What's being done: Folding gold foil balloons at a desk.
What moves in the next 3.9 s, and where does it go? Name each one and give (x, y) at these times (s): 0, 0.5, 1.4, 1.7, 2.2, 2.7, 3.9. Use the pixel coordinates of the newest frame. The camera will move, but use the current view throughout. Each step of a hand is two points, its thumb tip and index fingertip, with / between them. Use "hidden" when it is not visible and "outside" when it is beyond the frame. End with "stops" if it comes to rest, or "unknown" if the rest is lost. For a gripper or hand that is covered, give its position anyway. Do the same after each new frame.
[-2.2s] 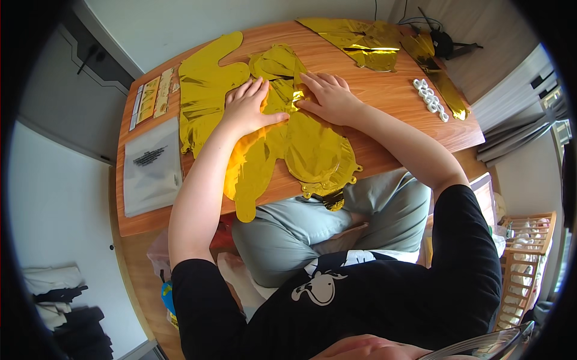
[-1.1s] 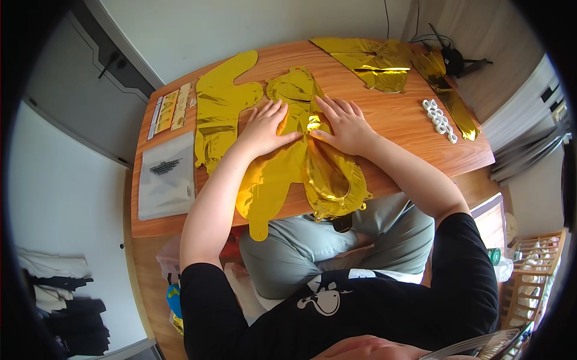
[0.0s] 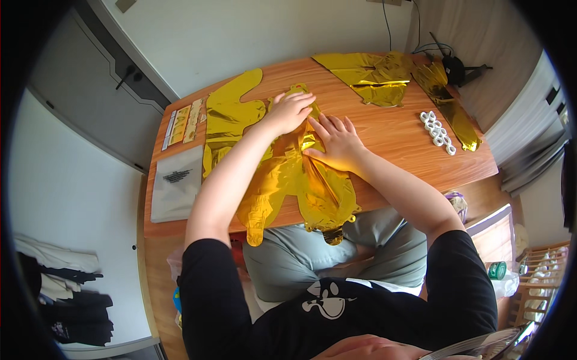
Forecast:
left hand: (311, 110)/(313, 98) (317, 109)/(316, 94) (319, 109)/(312, 89) (319, 107)/(315, 92) (319, 108)/(314, 97) (277, 78)/(279, 71) (299, 118)/(300, 104)

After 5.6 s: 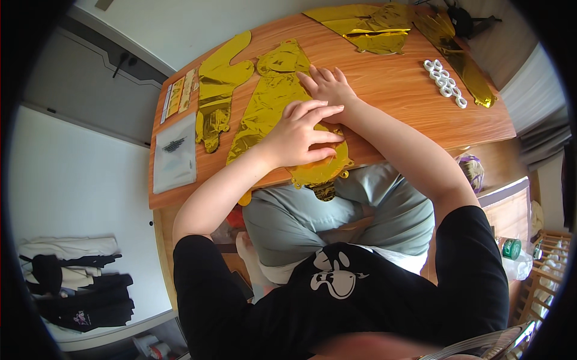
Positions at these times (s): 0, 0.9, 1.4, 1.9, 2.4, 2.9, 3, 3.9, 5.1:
left hand: (330, 152)/(336, 141) (334, 161)/(339, 141) (338, 165)/(348, 135) (284, 158)/(291, 141) (277, 144)/(295, 130) (301, 144)/(316, 129) (305, 153)/(317, 140) (303, 171)/(317, 162) (313, 161)/(294, 98)
right hand: (305, 103)/(300, 73) (292, 103)/(301, 71) stops

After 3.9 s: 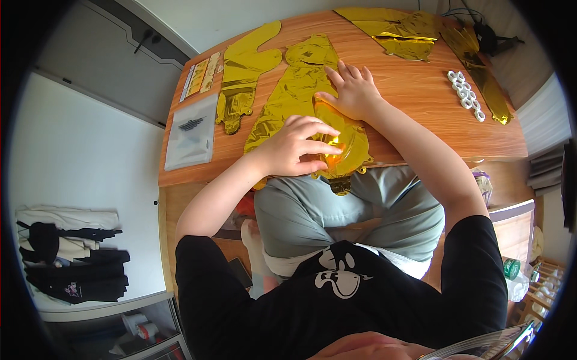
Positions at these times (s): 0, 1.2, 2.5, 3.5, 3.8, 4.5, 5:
gold foil balloon: (308, 101) (313, 96) (307, 107) (329, 107) (333, 104) (334, 105) (335, 108)
left hand: (322, 162)/(338, 154) (332, 154)/(320, 91) (248, 174)/(263, 192) (316, 98)/(310, 77) (324, 106)/(318, 78) (325, 106)/(320, 76) (327, 111)/(321, 79)
right hand: (318, 95)/(329, 65) (320, 94)/(328, 65) (316, 101)/(327, 66) (336, 95)/(330, 66) (338, 100)/(335, 75) (344, 89)/(334, 76) (344, 94)/(335, 68)

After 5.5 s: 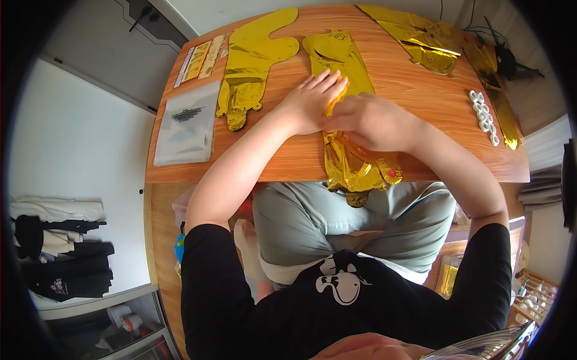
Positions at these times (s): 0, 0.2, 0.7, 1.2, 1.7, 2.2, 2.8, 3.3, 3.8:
gold foil balloon: (352, 101) (354, 98) (347, 102) (344, 101) (345, 102) (346, 101) (357, 108) (355, 114) (359, 116)
left hand: (345, 118)/(343, 78) (339, 114)/(344, 77) (331, 74)/(326, 52) (315, 38)/(303, 26) (314, 84)/(310, 67) (312, 84)/(311, 48) (337, 116)/(350, 86) (349, 130)/(353, 88) (354, 136)/(357, 88)
right hand: (352, 131)/(333, 123) (349, 143)/(331, 134) (348, 152)/(328, 142) (346, 157)/(326, 145) (346, 159)/(326, 146) (348, 165)/(325, 146) (347, 161)/(330, 146) (377, 102)/(369, 95) (387, 111)/(374, 96)

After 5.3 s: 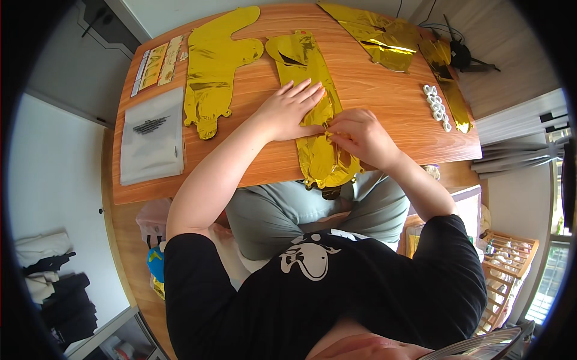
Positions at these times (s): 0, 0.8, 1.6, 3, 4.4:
gold foil balloon: (321, 112) (321, 115) (324, 115) (323, 133) (324, 134)
left hand: (321, 132)/(322, 88) (321, 132)/(320, 89) (322, 133)/(320, 86) (321, 132)/(321, 95) (310, 176)/(328, 160)
right hand: (337, 142)/(334, 135) (339, 162)/(325, 106) (363, 136)/(351, 129) (351, 169)/(333, 155) (356, 174)/(349, 167)

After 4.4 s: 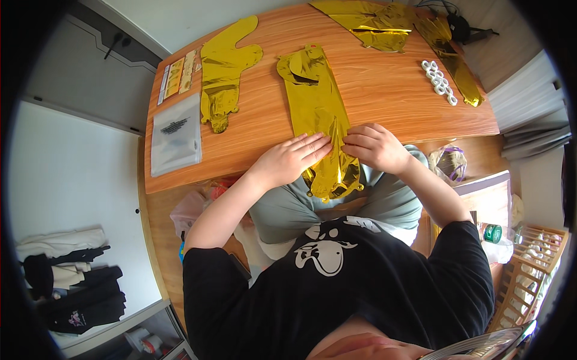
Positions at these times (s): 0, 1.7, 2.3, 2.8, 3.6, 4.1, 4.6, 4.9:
gold foil balloon: (321, 119) (315, 94) (315, 95) (314, 94) (315, 94) (319, 95) (316, 92) (314, 93)
left hand: (312, 158)/(328, 143) (293, 99)/(301, 98) (303, 137)/(281, 99) (308, 146)/(306, 122) (326, 167)/(323, 139) (325, 165)/(324, 140) (325, 164)/(322, 139) (314, 158)/(302, 133)
right hand: (357, 154)/(347, 147) (335, 120)/(336, 111) (336, 118)/(335, 107) (335, 119)/(335, 105) (348, 128)/(350, 106) (355, 137)/(359, 114) (326, 136)/(317, 108) (317, 161)/(302, 118)

